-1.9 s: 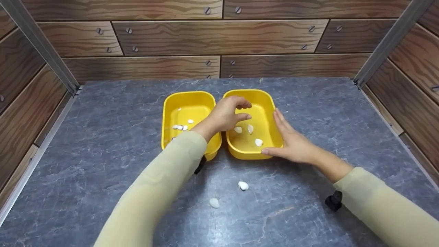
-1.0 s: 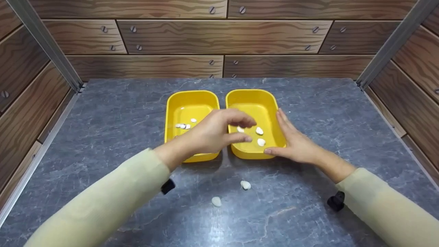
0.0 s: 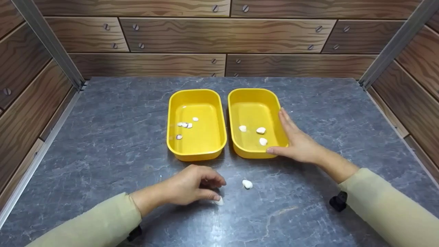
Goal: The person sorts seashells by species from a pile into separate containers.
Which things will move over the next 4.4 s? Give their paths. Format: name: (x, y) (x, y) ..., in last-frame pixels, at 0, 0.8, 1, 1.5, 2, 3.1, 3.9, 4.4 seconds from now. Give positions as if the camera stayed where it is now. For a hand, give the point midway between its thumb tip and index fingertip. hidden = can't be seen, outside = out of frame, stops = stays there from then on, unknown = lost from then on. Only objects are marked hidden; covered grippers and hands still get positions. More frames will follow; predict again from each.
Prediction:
white seashell: (219, 201) (219, 201) (219, 201) (219, 201) (219, 200) (219, 195) (221, 187) (234, 160)
left hand: (229, 193) (228, 200) (227, 200) (227, 201) (227, 201) (225, 198) (227, 191) (240, 165)

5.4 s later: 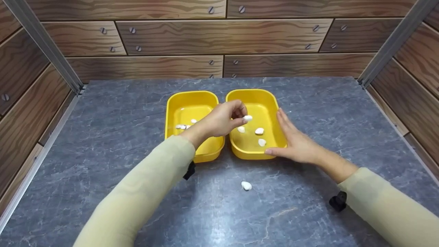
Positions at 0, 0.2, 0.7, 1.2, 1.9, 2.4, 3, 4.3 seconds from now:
white seashell: (248, 118) (249, 119) (250, 119) (255, 142) stops
left hand: (252, 123) (253, 123) (254, 123) (254, 120) (260, 132) (260, 165) (253, 187) (253, 187)

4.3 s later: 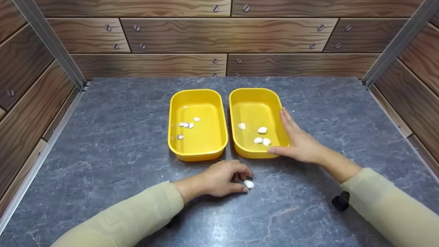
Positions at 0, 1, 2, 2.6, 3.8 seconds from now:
white seashell: (249, 184) (249, 184) (247, 185) (251, 175) (251, 121)
left hand: (255, 185) (256, 186) (253, 189) (258, 178) (258, 126)

